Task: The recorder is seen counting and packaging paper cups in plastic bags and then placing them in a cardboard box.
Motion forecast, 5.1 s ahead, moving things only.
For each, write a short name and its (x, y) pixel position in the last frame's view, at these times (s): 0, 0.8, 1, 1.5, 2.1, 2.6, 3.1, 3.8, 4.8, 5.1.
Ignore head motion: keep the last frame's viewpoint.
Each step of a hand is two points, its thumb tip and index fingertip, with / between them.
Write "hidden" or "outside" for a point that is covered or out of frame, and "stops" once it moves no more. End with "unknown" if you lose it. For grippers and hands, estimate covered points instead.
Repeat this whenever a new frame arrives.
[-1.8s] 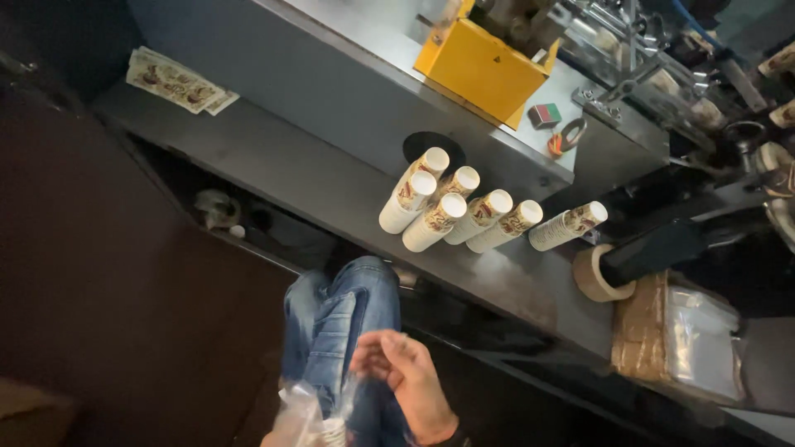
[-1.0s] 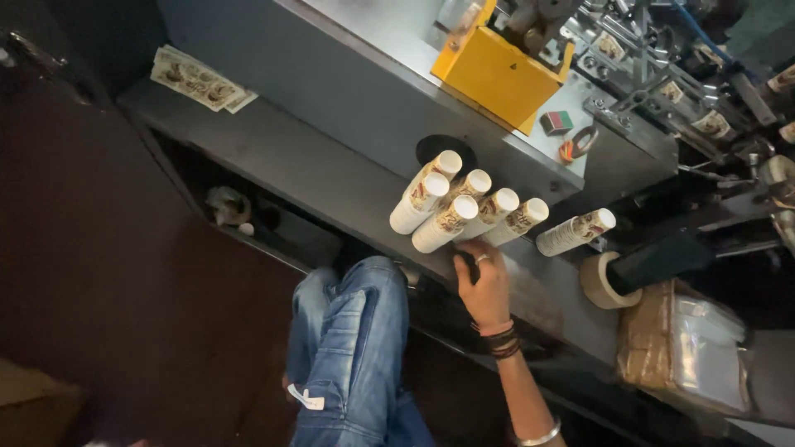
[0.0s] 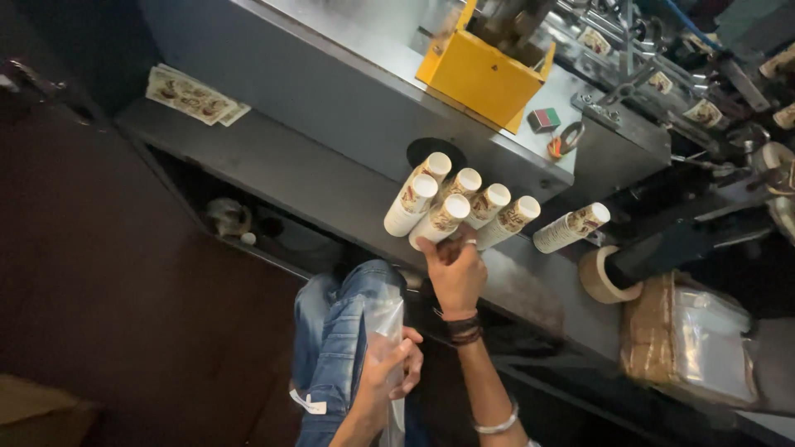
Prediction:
bundle of clear plastic bags: (388, 341) (381, 307) (366, 288) (352, 303) (183, 332) (420, 387) (413, 392) (391, 383) (394, 378) (388, 380)
long stack of printed paper cups: hidden outside outside outside (348, 384) (480, 382) (440, 413) (421, 392) (470, 360) (537, 328)
stack of printed paper cups: hidden hidden hidden hidden hidden hidden (555, 313) (471, 267) stops
left hand: (406, 341)/(415, 338) (405, 326)/(415, 323) (398, 309)/(409, 307) (356, 316)/(388, 320) (259, 335)/(265, 302) (437, 441)/(450, 369) (420, 426)/(452, 373) (404, 407)/(426, 350) (409, 371)/(435, 376) (407, 374)/(431, 367)
right hand: (419, 240)/(456, 227) outside outside outside (506, 413)/(503, 372) (510, 339)/(494, 318) (512, 333)/(516, 310) (444, 287)/(474, 270) (434, 385)/(457, 341) (484, 340)/(518, 305)

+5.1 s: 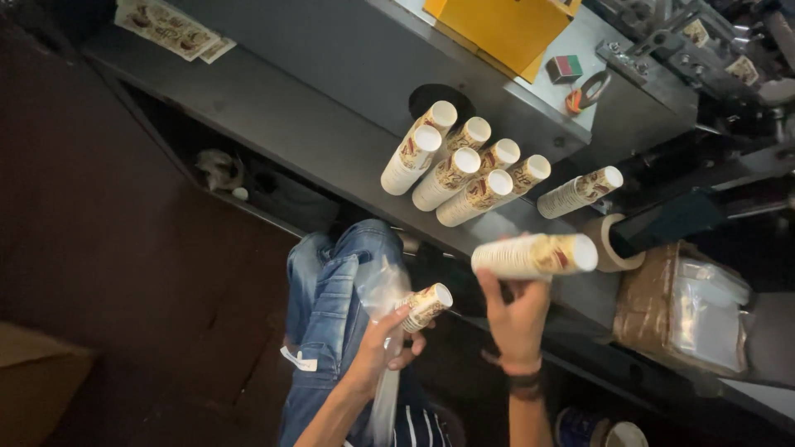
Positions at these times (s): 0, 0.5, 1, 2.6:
bundle of clear plastic bags: (385, 310) (386, 317) (383, 319) (400, 316)
long stack of printed paper cups: (532, 256) (496, 208) stops
short stack of printed paper cups: (425, 307) (427, 313) (622, 242) (534, 222)
stack of printed paper cups: (580, 192) (580, 192) (580, 192) (492, 237)
left hand: (404, 304)/(427, 300) (402, 309)/(426, 304) (376, 299)/(413, 288) (409, 320)/(415, 317)
right hand: (479, 272)/(513, 240) (473, 268)/(499, 245) (578, 241)/(628, 227) (524, 229)/(555, 203)

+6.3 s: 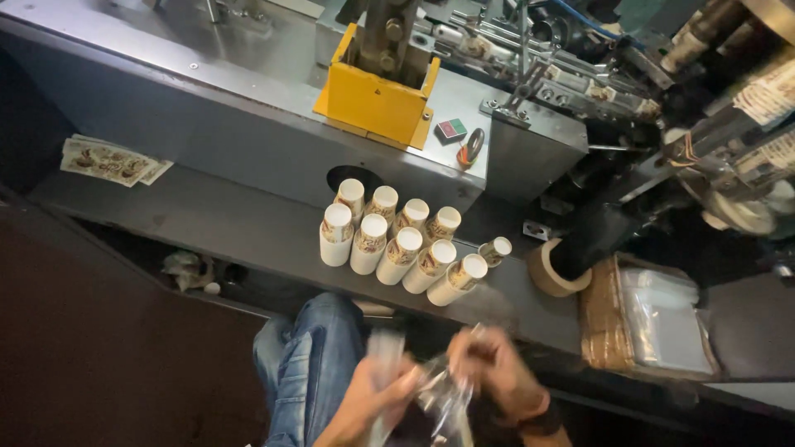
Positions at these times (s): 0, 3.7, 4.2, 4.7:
bundle of clear plastic bags: (385, 370) hidden outside (378, 428)
single clear plastic bag: (447, 400) outside outside outside
right hand: (456, 365)/(455, 367) (295, 420)/(283, 429) (337, 419)/outside (429, 424)/(429, 428)

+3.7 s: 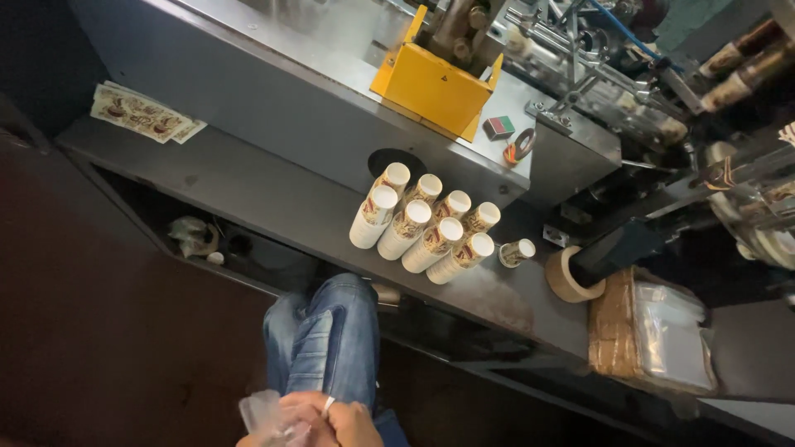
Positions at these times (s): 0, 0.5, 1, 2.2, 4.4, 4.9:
bundle of clear plastic bags: hidden (281, 430) (383, 410) (295, 439) outside hidden
long stack of printed paper cups: (461, 258) (461, 258) (461, 258) (322, 445) hidden hidden
single clear plastic bag: (298, 432) (323, 437) (411, 432) (331, 425) hidden hidden
right hand: (302, 400)/(287, 408) (345, 400)/(349, 430) (438, 411)/(437, 414) (364, 410)/(353, 419) unknown

